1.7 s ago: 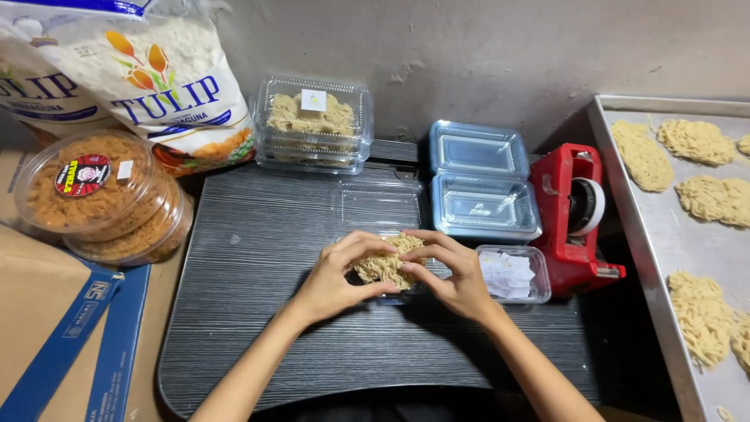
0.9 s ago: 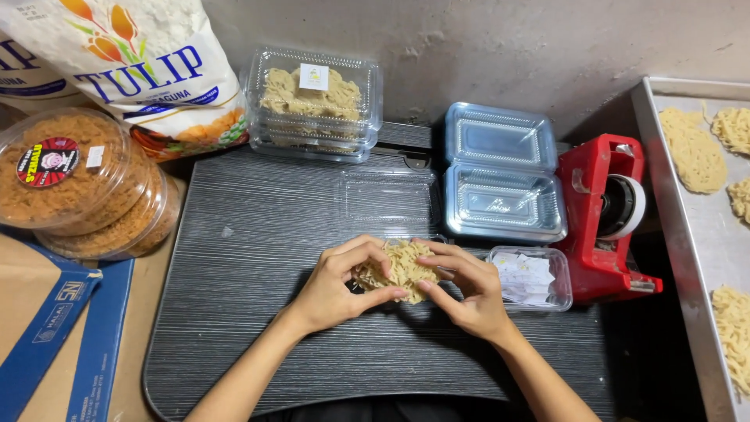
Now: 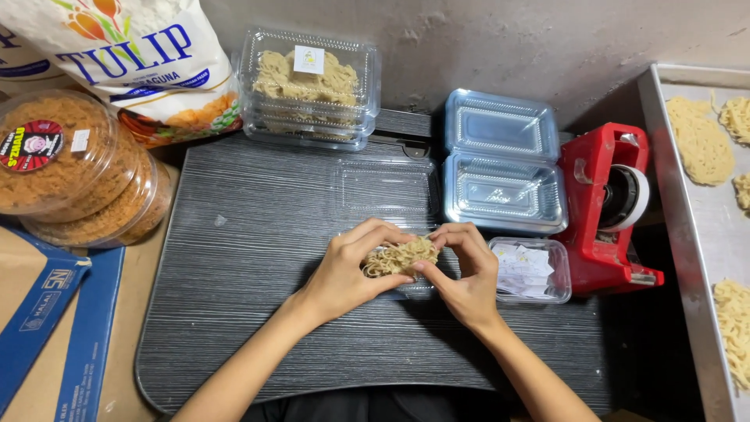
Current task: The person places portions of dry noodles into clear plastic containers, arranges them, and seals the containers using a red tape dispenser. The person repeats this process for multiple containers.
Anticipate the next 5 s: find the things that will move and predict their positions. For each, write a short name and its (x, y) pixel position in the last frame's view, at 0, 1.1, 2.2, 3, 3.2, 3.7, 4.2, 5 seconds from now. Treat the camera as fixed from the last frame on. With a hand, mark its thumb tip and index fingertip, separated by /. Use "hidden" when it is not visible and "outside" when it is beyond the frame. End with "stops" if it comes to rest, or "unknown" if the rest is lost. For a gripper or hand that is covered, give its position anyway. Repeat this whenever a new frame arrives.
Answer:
portion of dry noodles: (400, 258) (397, 252) (413, 251) (408, 259) (403, 263) (411, 255) (407, 256) (420, 247)
left hand: (412, 280)/(412, 239) (388, 231)/(395, 227) (394, 244)/(393, 235) (391, 241)/(392, 230) (391, 238)/(396, 228) (390, 242)/(389, 233) (387, 234)/(392, 213) (398, 268)/(405, 238)
right hand: (414, 260)/(432, 249) (426, 246)/(431, 239) (408, 267)/(424, 224) (407, 276)/(421, 234) (402, 280)/(414, 237) (412, 269)/(425, 230) (411, 273)/(424, 233) (435, 253)/(440, 217)

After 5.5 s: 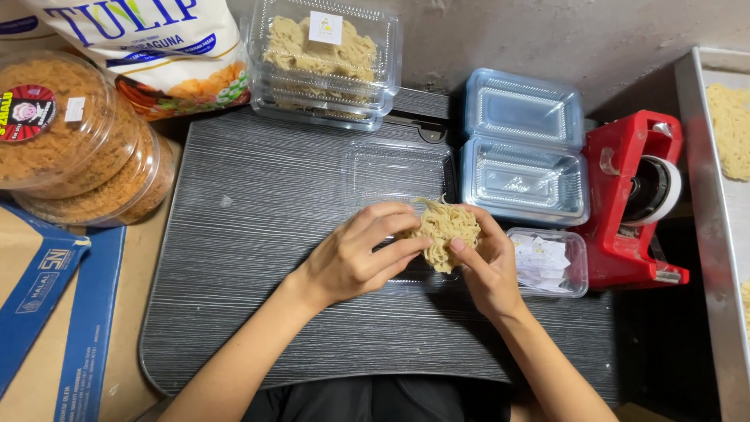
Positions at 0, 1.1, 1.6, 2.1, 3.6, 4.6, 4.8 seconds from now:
portion of dry noodles: (443, 233) (432, 229) (438, 220) (430, 224) (419, 237) (420, 243) (419, 244)
left hand: (419, 247)/(426, 242) (422, 260)/(425, 251) (393, 225)/(410, 228) (411, 243)/(417, 231) (403, 249)/(411, 227) (413, 239)/(406, 232) (417, 251)/(417, 226)
right hand: (456, 238)/(455, 207) (448, 236)/(446, 205) (452, 227)/(459, 198) (443, 238)/(452, 212) (433, 250)/(440, 228) (429, 252)/(432, 233) (431, 249)/(434, 232)

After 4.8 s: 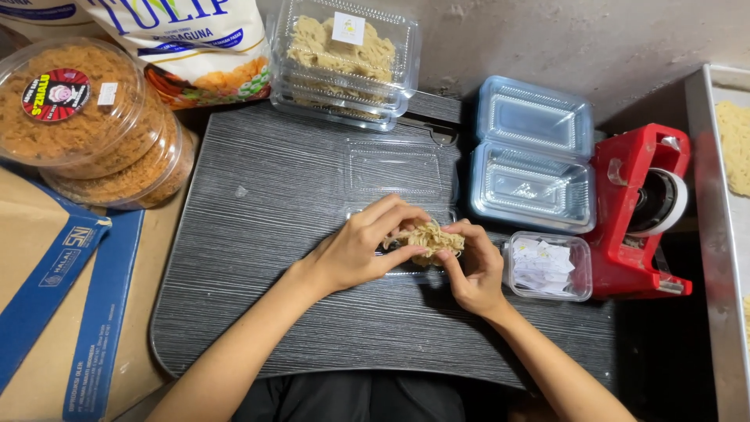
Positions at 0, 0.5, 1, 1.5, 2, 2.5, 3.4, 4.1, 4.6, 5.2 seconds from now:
portion of dry noodles: (428, 243) (431, 251) (413, 247) (415, 240) (420, 232) (416, 223) (424, 231) (406, 233) (398, 247) (400, 249)
left hand: (426, 248)/(427, 223) (428, 249)/(429, 238) (429, 269)/(430, 229) (416, 228)/(423, 220) (422, 257)/(434, 205) (421, 242)/(406, 203) (419, 261)/(430, 206) (418, 245)/(413, 209) (409, 220)/(390, 228) (396, 217)/(382, 239)
right hand: (439, 248)/(442, 231) (423, 258)/(435, 237) (425, 246)/(428, 231) (443, 238)/(444, 224) (446, 238)/(449, 227) (431, 247)/(447, 221) (432, 254)/(442, 247) (408, 264)/(447, 216) (419, 245)/(429, 220) (418, 251)/(422, 221)

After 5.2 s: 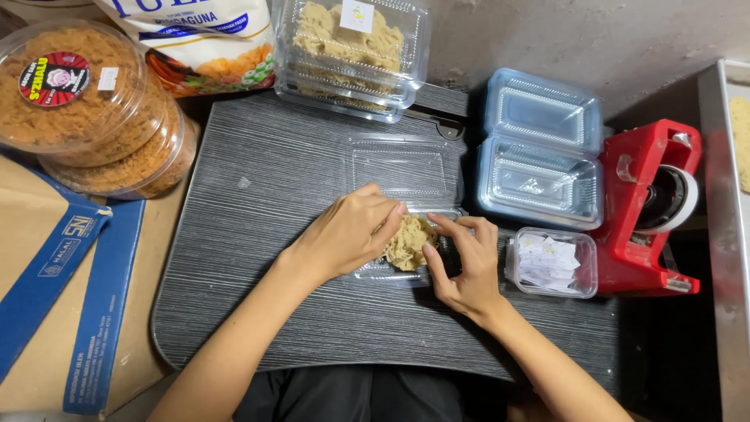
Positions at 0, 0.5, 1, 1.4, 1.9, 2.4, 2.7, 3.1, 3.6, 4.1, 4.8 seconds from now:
portion of dry noodles: (407, 243) (401, 243) (389, 244) (388, 250) (391, 252) (401, 245) (403, 247) (412, 222) (403, 249) (396, 254) (399, 262)
left hand: (404, 210)/(389, 233) (405, 215)/(395, 221) (381, 185)/(396, 194) (382, 191)/(400, 193) (377, 189)/(395, 194) (380, 193)/(394, 199) (382, 193)/(395, 201) (380, 193)/(397, 199) (374, 196)/(402, 201) (371, 196)/(399, 199) (376, 196)/(394, 198)
right hand: (425, 245)/(429, 215) (417, 247)/(424, 216) (408, 261)/(413, 227) (389, 290)/(398, 238) (400, 281)/(415, 235) (397, 262)/(425, 214) (391, 268)/(412, 225) (414, 228)/(424, 185) (403, 238)/(394, 214) (388, 266)/(377, 222) (394, 245)/(388, 227)

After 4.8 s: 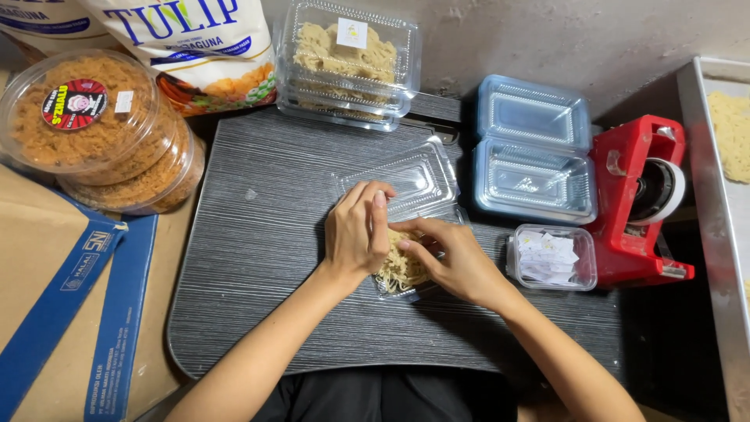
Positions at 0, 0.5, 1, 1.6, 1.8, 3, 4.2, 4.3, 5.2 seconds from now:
portion of dry noodles: (402, 263) (410, 272) (411, 276) (395, 269) (386, 253) (387, 243) stops
clear plastic clamshell container: (407, 216) (406, 226) (409, 231) (413, 230) (415, 217) (415, 205) (405, 206) stops
left hand: (377, 199)/(394, 201) (390, 206)/(398, 203) (394, 210)/(398, 204) (378, 187)/(366, 167) (395, 195)/(346, 145) (379, 170)/(385, 157) (381, 174)/(390, 159) stops
right hand: (397, 246)/(389, 229) (409, 238)/(409, 251) (418, 247)/(420, 248) (399, 283)/(393, 251) (396, 266)/(390, 233) (443, 243)/(430, 206) (434, 249)/(424, 233) (429, 253)/(416, 234) (408, 265)/(390, 251)

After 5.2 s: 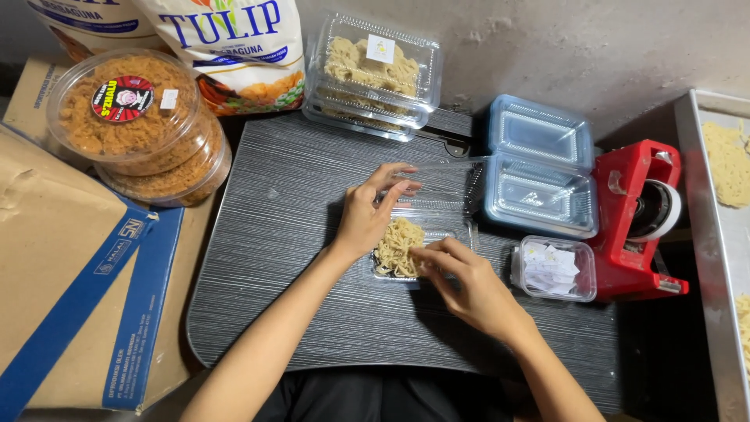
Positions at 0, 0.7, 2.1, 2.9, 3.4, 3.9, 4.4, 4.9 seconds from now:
right hand: (425, 269)/(409, 254) (402, 259)/(388, 258) (401, 260)/(393, 245) (408, 266)/(405, 251) (423, 261)/(422, 254) (405, 265)/(403, 257) (384, 299)/(387, 284) (396, 284)/(398, 280)

